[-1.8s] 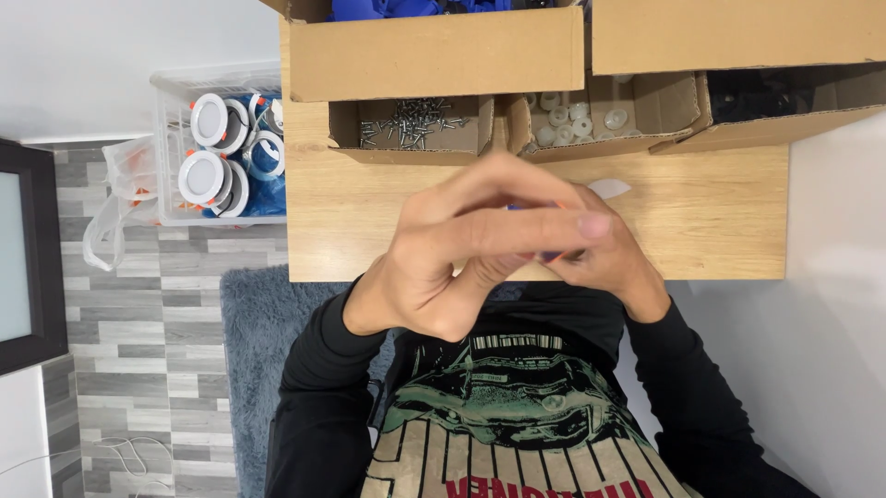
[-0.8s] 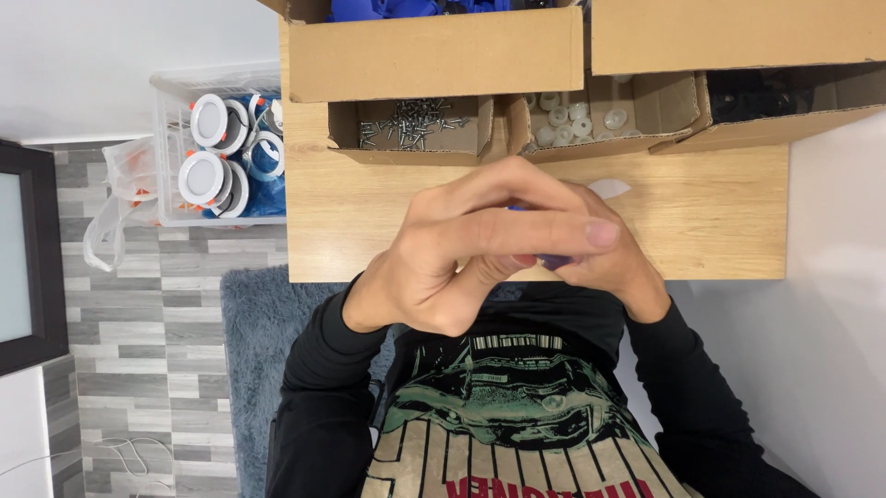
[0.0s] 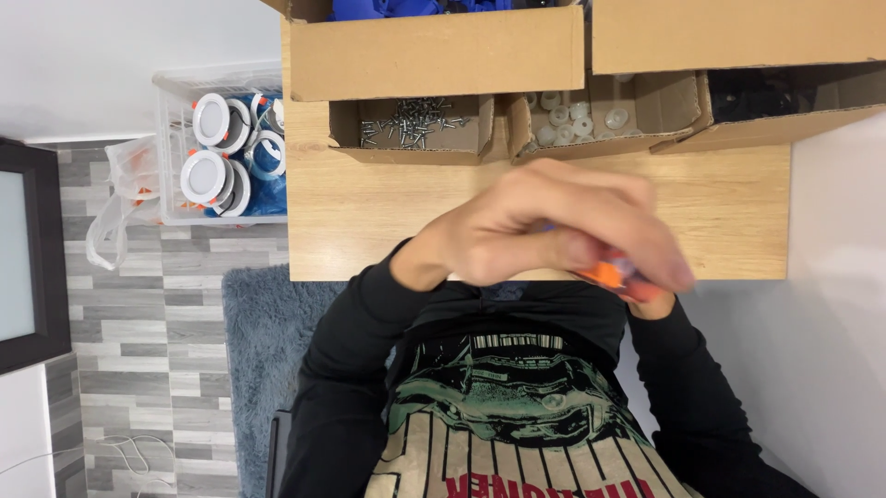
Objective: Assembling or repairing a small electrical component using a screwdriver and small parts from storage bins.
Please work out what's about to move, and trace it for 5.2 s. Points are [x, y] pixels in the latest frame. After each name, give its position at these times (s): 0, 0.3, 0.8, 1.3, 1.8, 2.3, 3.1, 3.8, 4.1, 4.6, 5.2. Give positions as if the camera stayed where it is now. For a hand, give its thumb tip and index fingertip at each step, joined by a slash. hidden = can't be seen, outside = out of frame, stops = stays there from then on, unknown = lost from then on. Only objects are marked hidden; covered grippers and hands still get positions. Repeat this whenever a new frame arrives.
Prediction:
orange-handled screwdriver: [606, 273] [643, 274] [550, 284] [435, 217] [437, 210] [430, 214] stops
assembled blue and white socket: hidden hidden hidden [556, 212] [564, 214] [546, 236] [543, 236] [538, 244] [543, 243] [534, 245] [529, 241]
left hand: [613, 251]/[671, 274] [650, 253]/[726, 258] [526, 292]/[607, 280] [489, 234]/[506, 211] [495, 225]/[510, 196] [556, 275]/[537, 204] [548, 296]/[522, 205] [533, 280]/[525, 229] [533, 274]/[521, 201] [529, 283]/[518, 210] [530, 273]/[517, 201]
right hand: [509, 201]/[509, 192] [503, 217]/[515, 213] [496, 233]/[527, 241] [535, 243]/[561, 183] [542, 237]/[588, 177] [530, 261]/[546, 221] [543, 258]/[587, 185] [544, 270]/[566, 191] [543, 272]/[565, 212] [541, 274]/[561, 216] [541, 268]/[550, 204]

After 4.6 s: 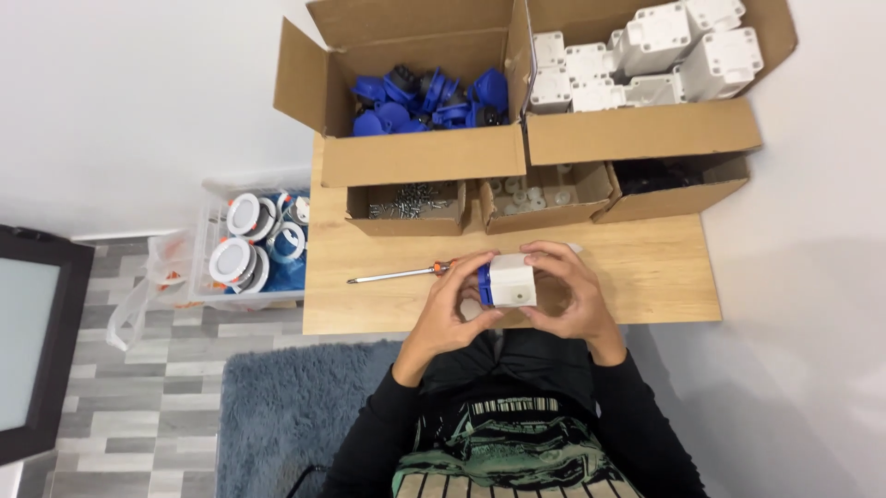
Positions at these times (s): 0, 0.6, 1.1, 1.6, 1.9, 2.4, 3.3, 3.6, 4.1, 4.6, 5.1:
assembled blue and white socket: [507, 282] [504, 282] [511, 289] [511, 291] [510, 292] [505, 293] [420, 286] [255, 217] hidden hidden hidden
left hand: [505, 314]/[492, 255] [506, 307]/[491, 248] [517, 322]/[499, 255] [512, 320]/[503, 265] [513, 319]/[506, 268] [513, 317]/[508, 267] [430, 316]/[406, 273] [268, 237]/[238, 202] [355, 256]/[355, 256] [296, 214]/[289, 201] [393, 82]/[372, 61]
right hand: [516, 307]/[524, 257] [517, 307]/[519, 252] [519, 315]/[521, 259] [524, 305]/[519, 251] [517, 310]/[517, 257] [520, 312]/[510, 261] [537, 323]/[534, 257] [525, 326]/[518, 272] [513, 323]/[505, 279] [494, 324]/[490, 282] [503, 320]/[504, 290]

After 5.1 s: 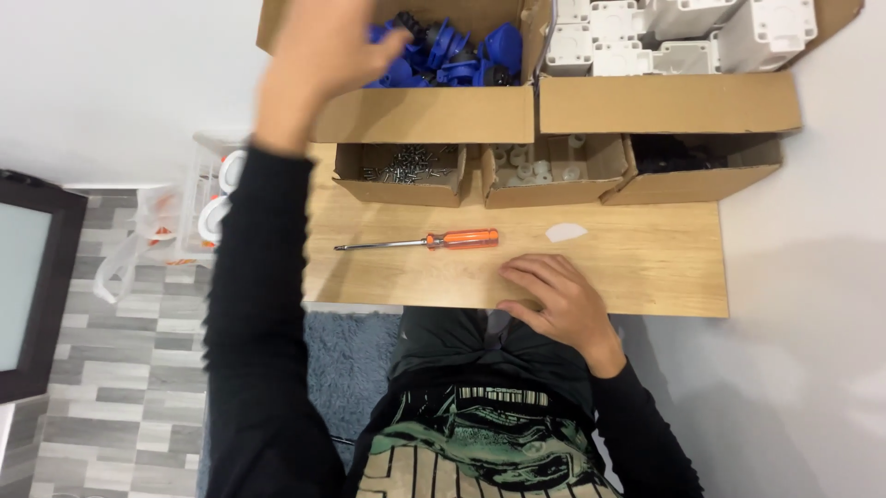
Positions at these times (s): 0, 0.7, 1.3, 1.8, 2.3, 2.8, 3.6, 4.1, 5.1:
blue socket cover with black core: hidden [430, 63] [507, 297] [506, 288] stops
black rubber gasket: hidden hidden hidden hidden hidden [558, 290] [506, 282] stops
left hand: [399, 34]/[378, 7] [448, 86]/[447, 39] [537, 324]/[513, 278] [536, 313]/[506, 276] [538, 314]/[503, 275] [491, 303]/[487, 287] [491, 292]/[497, 298] [494, 291]/[497, 296] [493, 305]/[494, 309]
right hand: [499, 305]/[503, 273] [577, 261]/[573, 248] [659, 144]/[683, 171] [675, 163]/[664, 166] [730, 162]/[715, 149] [576, 290]/[586, 277] [519, 303]/[520, 298] stops

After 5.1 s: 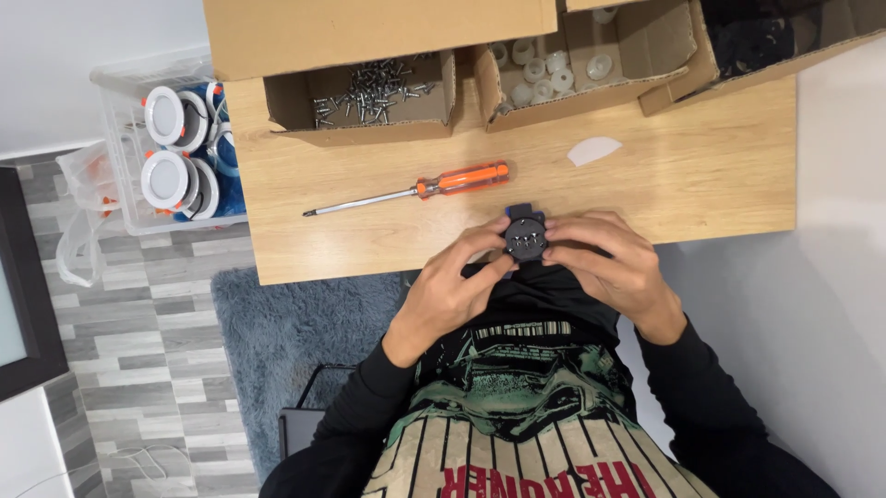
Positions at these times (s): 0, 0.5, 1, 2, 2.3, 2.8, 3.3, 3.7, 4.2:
blue socket cover with black core: [525, 235] [523, 239] [520, 242] [522, 247] [509, 247] [475, 217] [473, 218] [470, 261] [533, 275]
black rubber gasket: [525, 232] [523, 237] [520, 241] [521, 250] [510, 251] [476, 219] [475, 218] hidden hidden
white socket housing: hidden hidden hidden hidden hidden hidden outside [572, 218] [550, 237]
left hand: [510, 258]/[512, 262] [533, 267]/[504, 220] [530, 260]/[506, 211] [498, 259]/[498, 231] [485, 243]/[481, 237] [452, 225]/[443, 230] [468, 242]/[448, 205] [494, 294]/[461, 238] [539, 305]/[537, 265]
right hand: [545, 246]/[543, 250] [548, 222]/[543, 211] [542, 223]/[534, 223] [547, 241]/[542, 229] [540, 234]/[527, 221] outside outside [569, 251]/[598, 170] [546, 271]/[550, 213]

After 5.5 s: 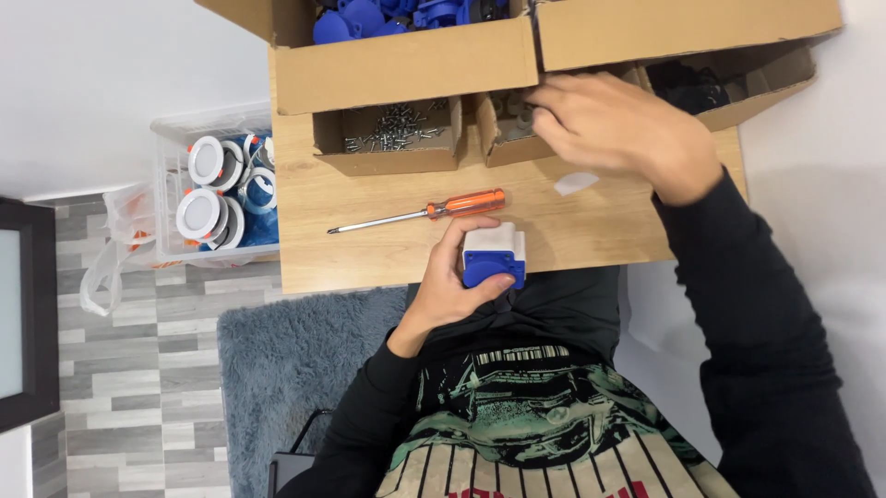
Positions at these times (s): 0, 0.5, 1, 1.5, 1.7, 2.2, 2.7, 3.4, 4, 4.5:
orange-handled screwdriver: [418, 213] [418, 213] [418, 213] [418, 213] [418, 213] [418, 213] [418, 213] [417, 212] [494, 141] [424, 122]
blue socket cover with black core: [491, 270] [484, 261] [478, 257] [476, 257] [476, 258] [483, 261] [502, 276] [483, 279] [505, 246] [497, 230]
white socket housing: [494, 242] [489, 235] [483, 232] [478, 234] [478, 235] [484, 237] [494, 247] [492, 267] [505, 260] [505, 248]
small white plastic plug: hidden hidden [581, 181] [523, 240] [520, 243] [521, 243] hidden hidden hidden hidden
left hand: [510, 277]/[494, 227] [499, 264]/[486, 218] [493, 257]/[484, 216] [495, 262]/[485, 216] [496, 264]/[485, 216] [504, 272]/[489, 217] [529, 303]/[489, 221] [499, 296]/[483, 241] [514, 282]/[491, 213] [503, 260]/[476, 203]
right hand: [540, 112]/[539, 119] [516, 103]/[564, 123] [569, 195]/[578, 180] [531, 249]/[523, 234] [523, 255]/[520, 236] [522, 248]/[522, 240] [528, 227]/[519, 231] [479, 208]/[469, 192] [568, 160]/[607, 128] [453, 152]/[468, 144]

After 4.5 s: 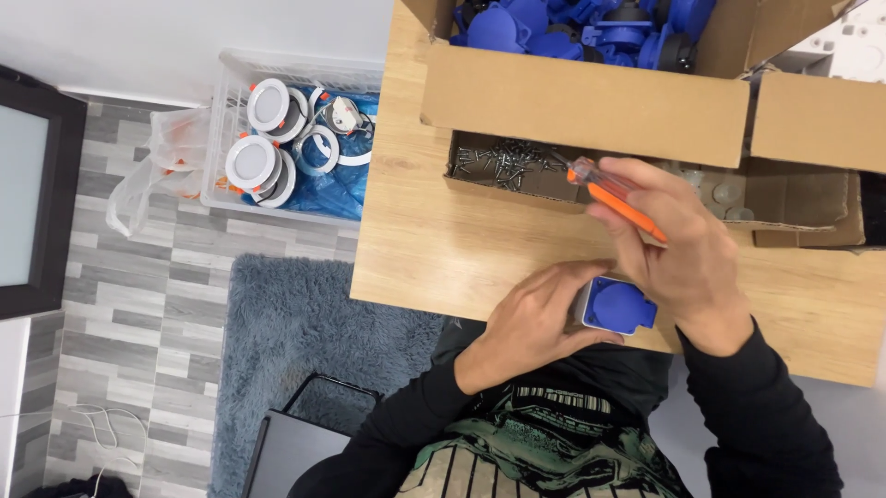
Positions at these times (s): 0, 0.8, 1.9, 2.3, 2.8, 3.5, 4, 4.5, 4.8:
orange-handled screwdriver: [584, 174] [678, 217] outside outside outside [807, 295] [821, 329] [835, 351] [845, 365]
white socket housing: [588, 300] [588, 283] [588, 283] [580, 288] stops
small metal screw: hidden hidden [625, 342] [736, 421] [725, 401] hidden hidden hidden hidden
left hand: [624, 346]/[606, 272] [625, 359]/[607, 269] [609, 323]/[621, 312] [655, 354]/[652, 304] [644, 342]/[634, 300] stops
right hand: [598, 209]/[616, 205] [713, 229]/[793, 222] outside outside [865, 316]/outside [729, 239]/outside [777, 312]/outside [771, 333]/outside [786, 333]/outside

